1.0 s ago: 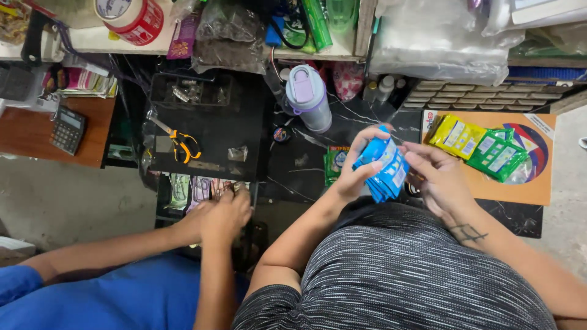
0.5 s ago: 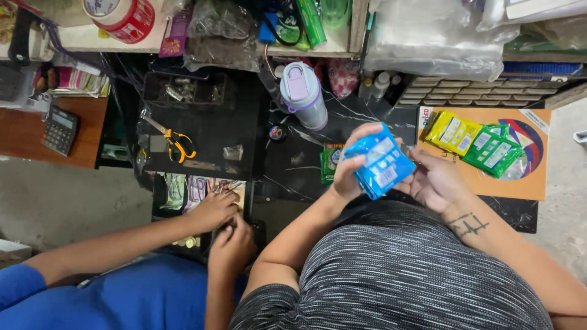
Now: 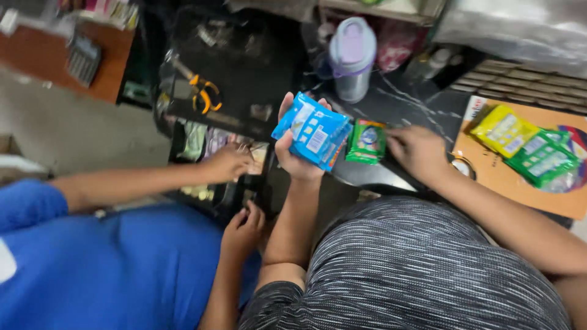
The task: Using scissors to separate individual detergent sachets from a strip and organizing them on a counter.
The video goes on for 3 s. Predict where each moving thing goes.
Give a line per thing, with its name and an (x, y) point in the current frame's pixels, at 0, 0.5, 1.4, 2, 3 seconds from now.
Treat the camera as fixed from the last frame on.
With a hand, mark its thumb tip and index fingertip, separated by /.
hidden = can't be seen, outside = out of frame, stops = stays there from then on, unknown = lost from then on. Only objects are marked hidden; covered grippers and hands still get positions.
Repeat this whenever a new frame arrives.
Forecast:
stack of blue detergent sachets: (314, 131) (287, 185) (424, 134) (473, 149) (476, 147)
left hand: (293, 133)/(291, 95) (263, 181)/(262, 162) (412, 145)/(395, 114) (468, 163)/(457, 126) (482, 128)/(456, 123)
right hand: (387, 139)/(384, 131) (321, 132)/(308, 125) (428, 149)/(438, 114) (487, 157)/(492, 151) (485, 179)/(481, 162)

